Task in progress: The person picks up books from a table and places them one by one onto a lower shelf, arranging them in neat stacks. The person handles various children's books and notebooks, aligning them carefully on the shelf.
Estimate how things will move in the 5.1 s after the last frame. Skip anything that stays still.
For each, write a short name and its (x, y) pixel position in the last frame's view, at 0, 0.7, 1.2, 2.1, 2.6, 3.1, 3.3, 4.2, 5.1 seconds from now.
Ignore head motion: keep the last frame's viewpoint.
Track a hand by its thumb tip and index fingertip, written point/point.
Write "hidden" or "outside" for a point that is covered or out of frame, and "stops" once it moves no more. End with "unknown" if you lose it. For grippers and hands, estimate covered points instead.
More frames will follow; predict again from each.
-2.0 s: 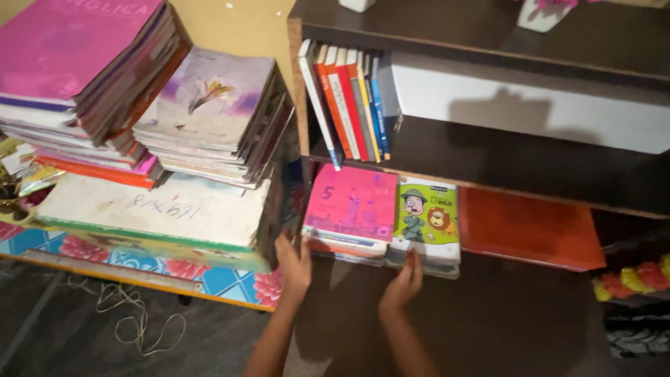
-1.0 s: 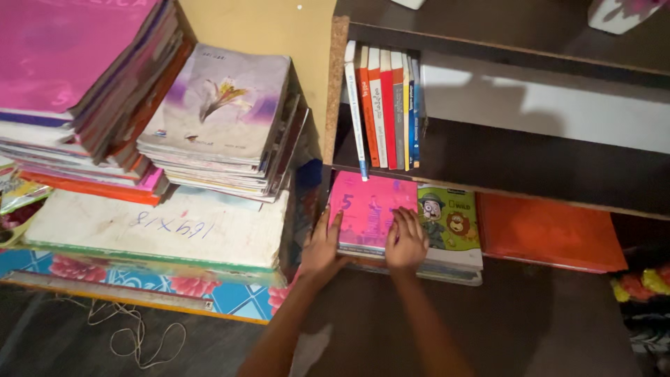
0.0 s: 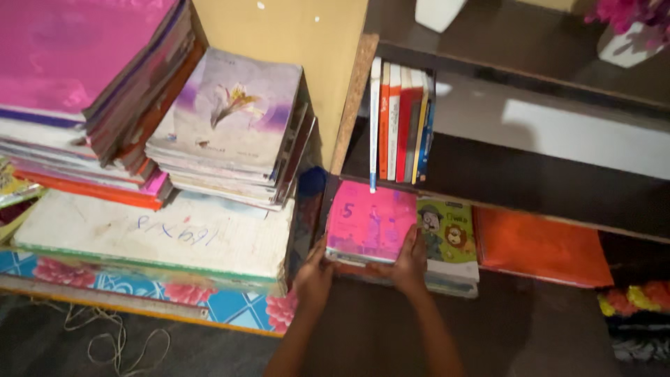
left hand: (338, 264)/(325, 235) (335, 265)/(324, 236) (334, 269)/(322, 247) (350, 287)/(340, 263) (347, 277)/(332, 260) (342, 275)/(331, 259) (341, 286)/(330, 264) (363, 264)/(387, 219) (372, 272)/(391, 217)
right hand: (369, 265)/(416, 225) (387, 267)/(393, 234) (378, 271)/(392, 234) (384, 261)/(390, 237) (377, 272)/(390, 237) (381, 270)/(390, 237) (382, 274)/(404, 241) (418, 297)/(436, 279) (457, 279)/(467, 277)

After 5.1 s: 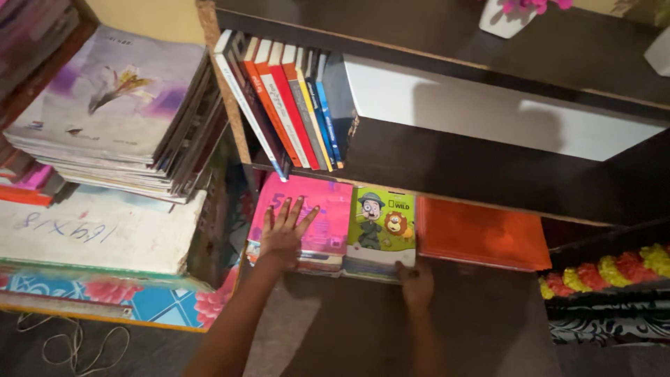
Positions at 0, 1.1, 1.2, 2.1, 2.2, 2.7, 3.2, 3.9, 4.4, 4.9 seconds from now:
right hand: (397, 265)/(409, 263) (465, 256)/(505, 254) (485, 253)/(510, 245) (428, 218)/(443, 203) (416, 217)/(431, 204) (454, 220)/(470, 203) (398, 234)/(409, 205) (421, 239)/(439, 223) (436, 263)/(453, 234) (441, 256)/(459, 238)

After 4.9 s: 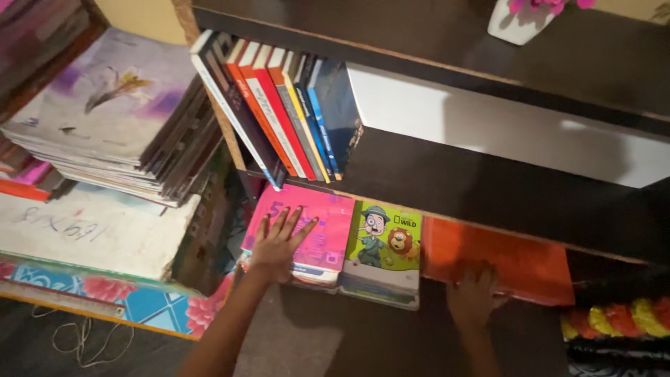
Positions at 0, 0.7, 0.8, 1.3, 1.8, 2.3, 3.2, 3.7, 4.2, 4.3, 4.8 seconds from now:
notebook stack with green cartoon cover: (384, 247) (384, 247) (384, 247) (384, 247) (384, 247) (384, 247) (384, 247) (384, 247) (384, 247) (384, 247) (397, 241)
left hand: (292, 274)/(316, 217) (294, 269)/(315, 214) (295, 271)/(312, 218) (306, 270)/(314, 227) (302, 282)/(295, 232) (260, 224)/(267, 212) (243, 241)/(251, 225) (247, 247)/(257, 232) (267, 270)/(251, 257) (281, 284)/(259, 272) (374, 315)/(375, 281)
right hand: (450, 277)/(472, 260) (292, 156)/(345, 116) (275, 161)/(344, 125) (258, 152)/(321, 121) (316, 207)/(327, 194) (356, 252)/(360, 248) (366, 270)/(358, 256) (370, 275)/(361, 257) (373, 272)/(367, 260) (390, 284)/(385, 273) (379, 317)/(412, 288)

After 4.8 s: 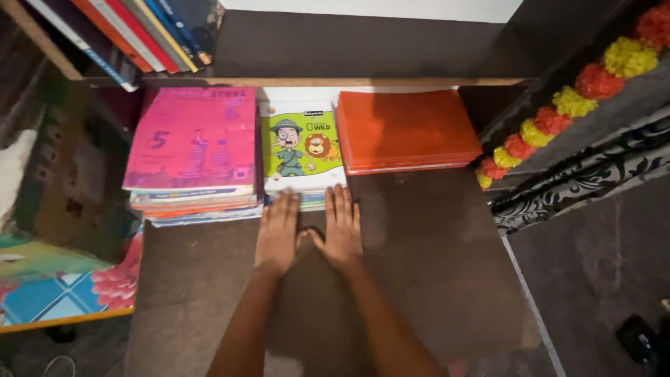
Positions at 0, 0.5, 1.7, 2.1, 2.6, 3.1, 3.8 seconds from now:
left hand: (304, 232)/(295, 198) (308, 229)/(295, 197) (364, 231)/(357, 188) (358, 226)/(356, 189) (352, 221)/(333, 180) (333, 226)/(297, 201) (318, 239)/(279, 215)
right hand: (308, 230)/(330, 190) (308, 226)/(320, 191) (380, 202)/(404, 173) (389, 196)/(406, 170) (388, 197)/(410, 168) (389, 195)/(407, 173) (392, 194)/(414, 168)

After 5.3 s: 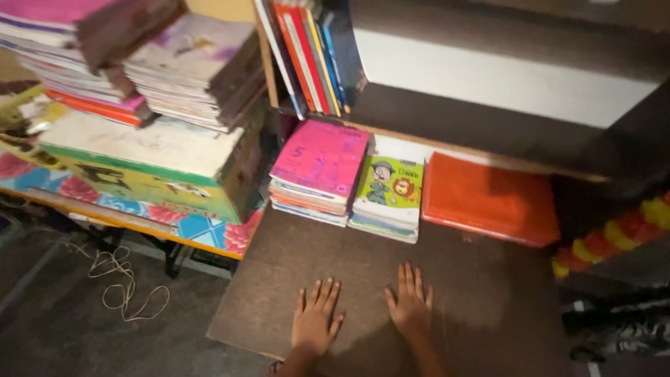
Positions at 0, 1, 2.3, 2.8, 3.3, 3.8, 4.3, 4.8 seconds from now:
purple lily notebook: (192, 47) (192, 47) (169, 59) (185, 79) (197, 86) (268, 197) (384, 246) (394, 223)
left hand: (342, 316)/(336, 282) (247, 255)/(243, 211) (192, 143)/(177, 110) (188, 139)/(180, 122) (148, 129)/(173, 132) (236, 230)/(231, 201) (346, 258)/(347, 236) (361, 248)/(350, 228)
right hand: (387, 292)/(403, 267) (352, 292)/(345, 255) (176, 96)/(167, 80) (214, 94)/(253, 76) (227, 116)/(238, 106) (304, 240)/(324, 220) (403, 289)/(419, 273) (406, 260)/(429, 248)

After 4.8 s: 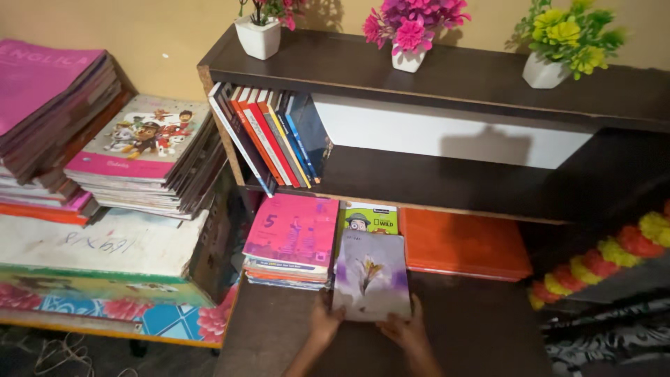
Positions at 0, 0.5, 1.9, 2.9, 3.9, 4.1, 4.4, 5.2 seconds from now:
purple lily notebook: (372, 275) (370, 257) (370, 246) (364, 235) stops
Paw Patrol notebook: (144, 136) (144, 136) (144, 136) (144, 136) (145, 138) (141, 139) (133, 161) (157, 165)
left hand: (342, 306)/(328, 285) (345, 307)/(349, 280) (364, 298)/(363, 271) (187, 250)/(163, 220) (120, 179)/(128, 162) (118, 178)/(126, 166) (119, 208)/(100, 183) (107, 207)/(109, 191)
right hand: (388, 314)/(409, 294) (381, 301)/(406, 273) (384, 281)/(383, 265) (363, 260)/(365, 239) (178, 181)/(165, 167) (170, 178)/(162, 173) (166, 199)/(174, 167) (188, 194)/(199, 181)

